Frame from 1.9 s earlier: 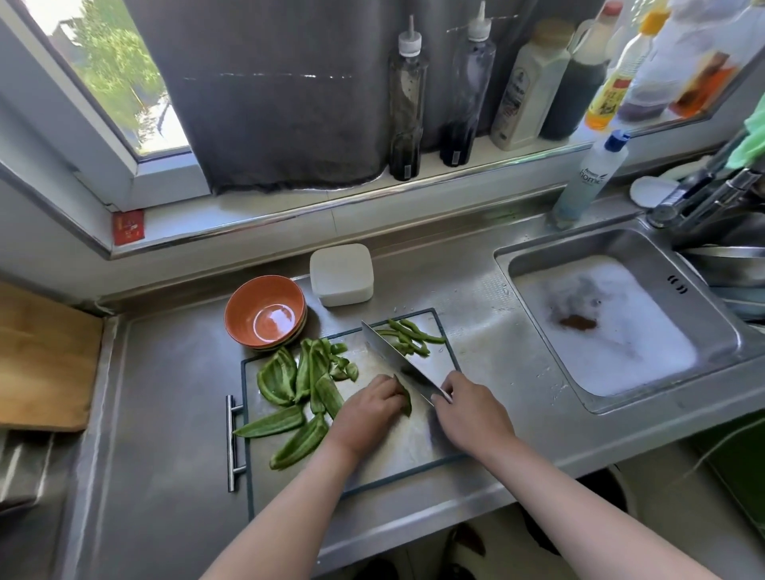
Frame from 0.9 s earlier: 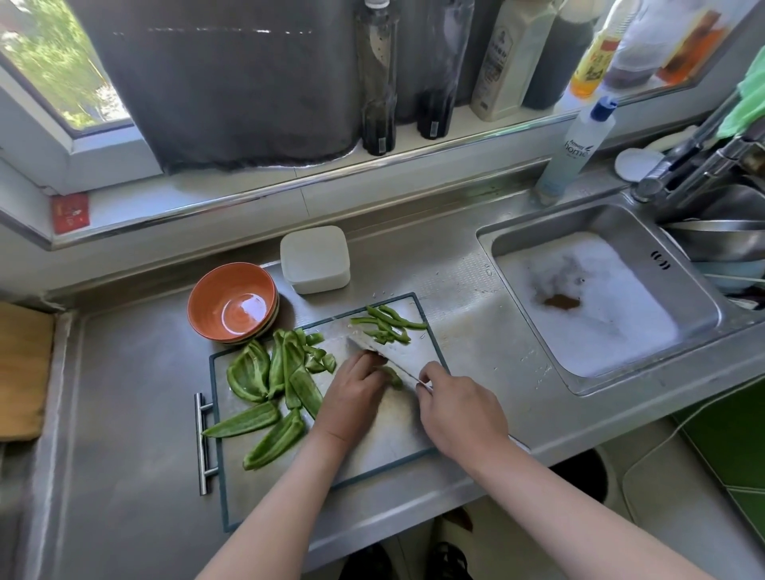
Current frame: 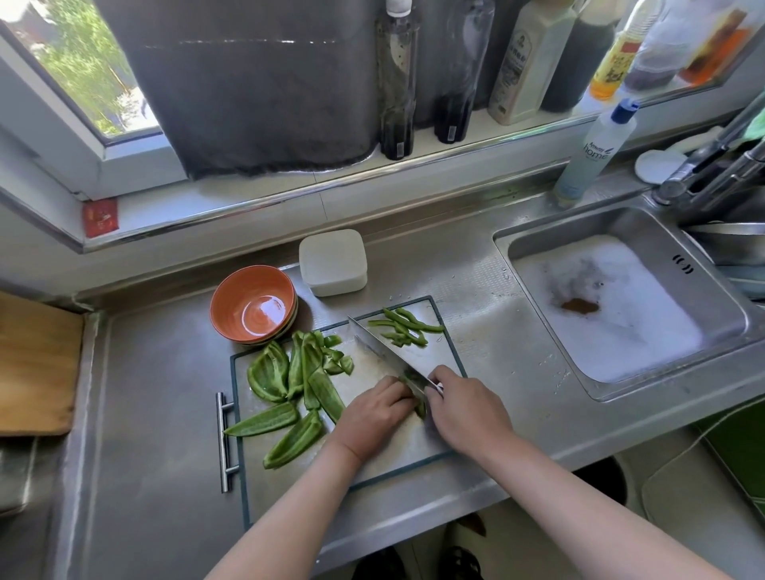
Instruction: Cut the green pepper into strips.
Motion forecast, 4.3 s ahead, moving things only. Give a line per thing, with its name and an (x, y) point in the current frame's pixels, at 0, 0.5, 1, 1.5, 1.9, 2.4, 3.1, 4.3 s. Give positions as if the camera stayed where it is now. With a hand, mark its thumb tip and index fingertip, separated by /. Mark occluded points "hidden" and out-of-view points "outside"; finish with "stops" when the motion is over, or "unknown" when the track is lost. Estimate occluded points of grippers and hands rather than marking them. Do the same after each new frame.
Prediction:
steel cleaver: (404, 365) (419, 384) (421, 383) (418, 380) (416, 378) (408, 365) stops
green pepper piece: (415, 395) (412, 380) stops
left hand: (402, 399)/(413, 400) (412, 390)/(417, 387) (411, 393)/(418, 382) (412, 395)/(422, 379) (414, 384)/(420, 375) (414, 384)/(419, 383) stops
right hand: (428, 380)/(429, 379) (451, 402)/(453, 399) (459, 402)/(455, 393) (461, 403)/(452, 394) (464, 400)/(460, 394) (454, 389)/(455, 387) (441, 385)/(443, 384) (451, 391)/(447, 386)

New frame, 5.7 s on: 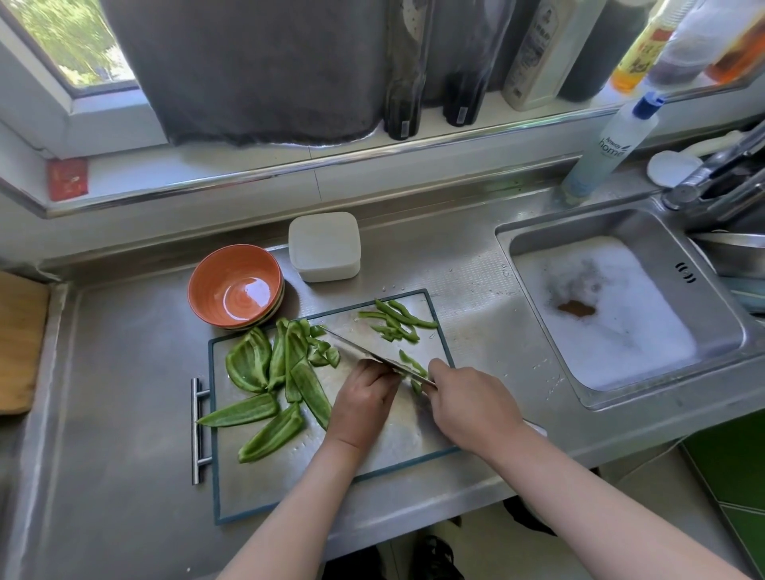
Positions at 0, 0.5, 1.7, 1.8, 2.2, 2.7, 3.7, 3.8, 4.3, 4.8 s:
steel cleaver: (397, 365) (399, 362) (412, 326) (413, 326) (421, 328) (405, 324) (363, 355) (367, 354) (386, 370) (387, 376)
small green pepper piece: hidden hidden (322, 356) (322, 356) (322, 356) hidden hidden hidden (358, 371) (376, 370)
left hand: (397, 376)/(397, 376) (398, 377)/(400, 374) (419, 393)/(409, 386) (398, 367)/(395, 361) (410, 386)/(396, 339) (345, 330)/(351, 321) (322, 381)/(330, 367) (323, 378)/(329, 374) (367, 385)/(368, 377) (367, 391)/(378, 381)
right hand: (429, 381)/(437, 384) (435, 377)/(443, 380) (441, 347)/(449, 360) (443, 346)/(454, 359) (451, 349)/(461, 364) (430, 346)/(439, 360) (388, 373)/(398, 381) (392, 374)/(402, 381) (411, 385)/(422, 394) (419, 395)/(429, 392)

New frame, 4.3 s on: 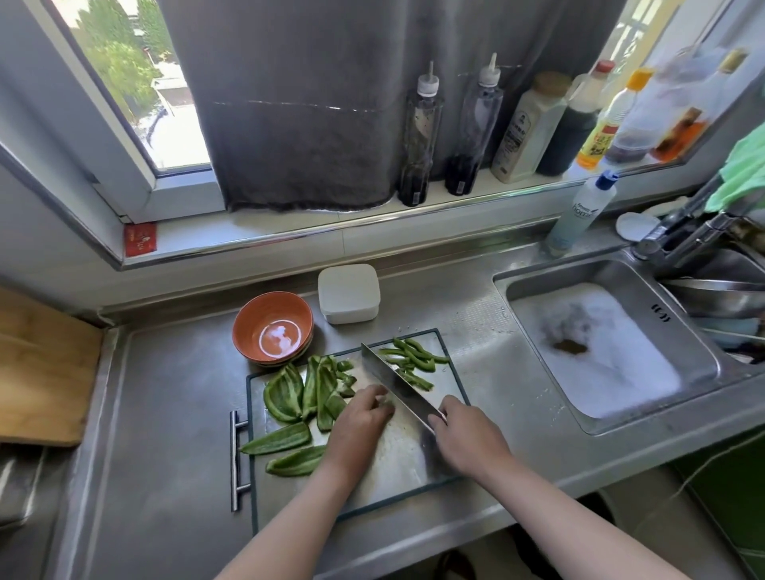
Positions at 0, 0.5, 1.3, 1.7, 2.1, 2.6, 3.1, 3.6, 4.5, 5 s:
steel cleaver: (410, 396) (411, 400) (411, 397) (406, 390) (405, 396) (416, 404) (416, 406) (409, 390) (395, 354) (391, 365)
small green pepper piece: (382, 401) (396, 400) (397, 402) (397, 401) (397, 401) (401, 396) (401, 397) hidden hidden hidden
left hand: (391, 412)/(392, 405) (390, 420)/(400, 410) (397, 416)/(403, 406) (398, 411)/(400, 407) (398, 413)/(404, 401) (398, 407)/(403, 403) (397, 408)/(401, 407) (397, 408)/(399, 407) (330, 369)/(337, 361) (355, 396)/(355, 388)
right hand: (432, 408)/(442, 416) (441, 416)/(449, 415) (447, 424)/(449, 422) (434, 408)/(443, 415) (441, 418)/(447, 419) (454, 433)/(460, 433) (450, 426)/(456, 428) (437, 406)/(446, 413) (418, 369)/(429, 380) (413, 379)/(425, 388)

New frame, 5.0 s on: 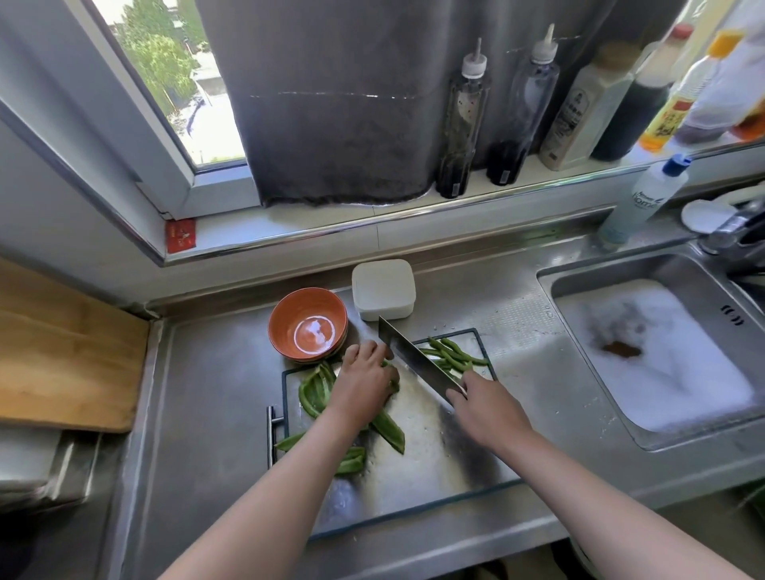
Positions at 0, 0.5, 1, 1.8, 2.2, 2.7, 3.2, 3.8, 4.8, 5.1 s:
steel cleaver: (428, 368) (443, 377) (448, 394) (463, 377) (461, 381) (455, 400) (451, 405) (447, 405) (425, 385) (441, 389)
green pepper chunks: (392, 379) (421, 413) (432, 413) (438, 407) (437, 404) (438, 410) stops
left hand: (389, 397)/(389, 389) (430, 392)/(425, 387) (430, 415)/(422, 408) (437, 391)/(437, 391) (436, 386)/(437, 381) (419, 414)/(426, 410) (433, 417)/(438, 413) stops
right hand: (451, 384)/(463, 394) (466, 393)/(478, 404) (478, 412)/(488, 420) (492, 397)/(502, 406) (487, 401)/(497, 410) (483, 415)/(494, 421) (480, 420)/(493, 427) (476, 422)/(487, 430) (454, 406)/(462, 412) (470, 406)/(481, 418)

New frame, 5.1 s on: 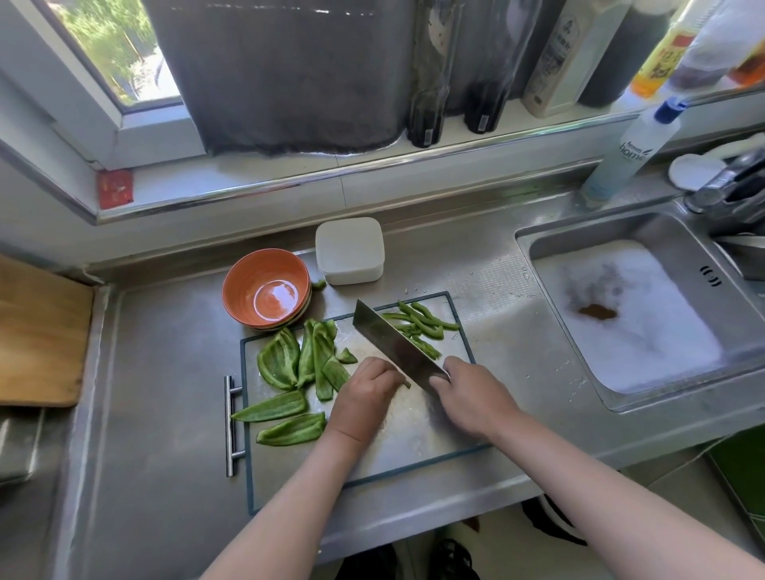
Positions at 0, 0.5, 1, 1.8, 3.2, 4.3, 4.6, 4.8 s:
steel cleaver: (406, 355) (406, 312) (378, 286) (392, 309) (411, 397) (404, 383) (400, 377) (409, 377)
small green pepper scrap: (318, 285) (318, 285) (335, 305) (366, 341) (399, 391) stops
left hand: (398, 382)/(400, 382) (392, 330)/(391, 329) (316, 272)/(306, 262) (374, 352)/(375, 343) (394, 401)/(402, 396) stops
right hand: (436, 372)/(448, 384) (436, 334)/(446, 347) (407, 313)/(418, 326) (419, 336)/(429, 346) (443, 416)/(456, 417) (435, 406)/(444, 412) (431, 397)/(442, 405) (437, 398)/(449, 406)

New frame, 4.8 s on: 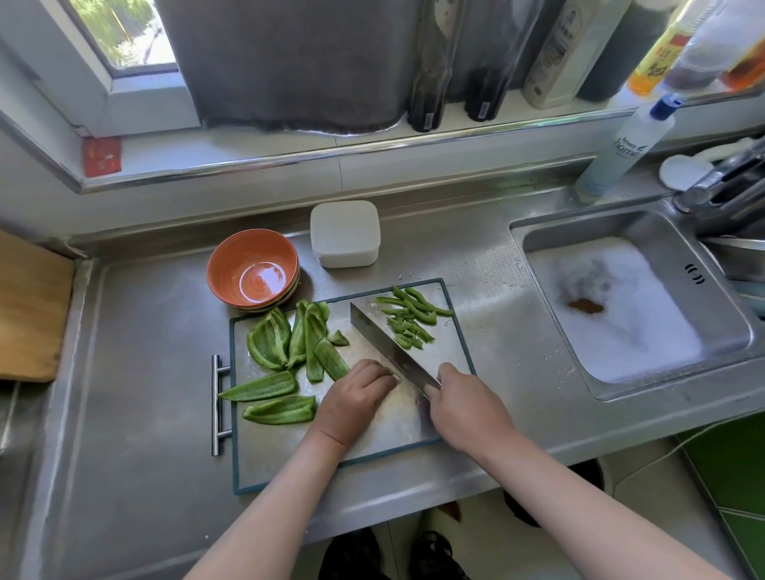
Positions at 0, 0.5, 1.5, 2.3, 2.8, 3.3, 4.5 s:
steel cleaver: (402, 359) (406, 377) (386, 356) (400, 352) (424, 338) (404, 353) (417, 314)
small green pepper scrap: (392, 374) (391, 374) hidden (401, 366) (415, 362) hidden hidden
triangular green pepper piece: (338, 338) (338, 338) (338, 338) (338, 338) (353, 335) (378, 327) (389, 336)
left hand: (388, 381)/(392, 381) (386, 382)/(391, 381) (386, 381)/(390, 381) (399, 373)/(399, 375) (364, 333)/(368, 326) (399, 335)/(403, 332) (393, 343)/(388, 341)
right hand: (430, 380)/(441, 388) (435, 397)/(447, 406) (417, 380)/(429, 386) (433, 375)/(445, 381) (443, 347)/(452, 347) (448, 356)/(442, 348) (449, 340)/(460, 342)

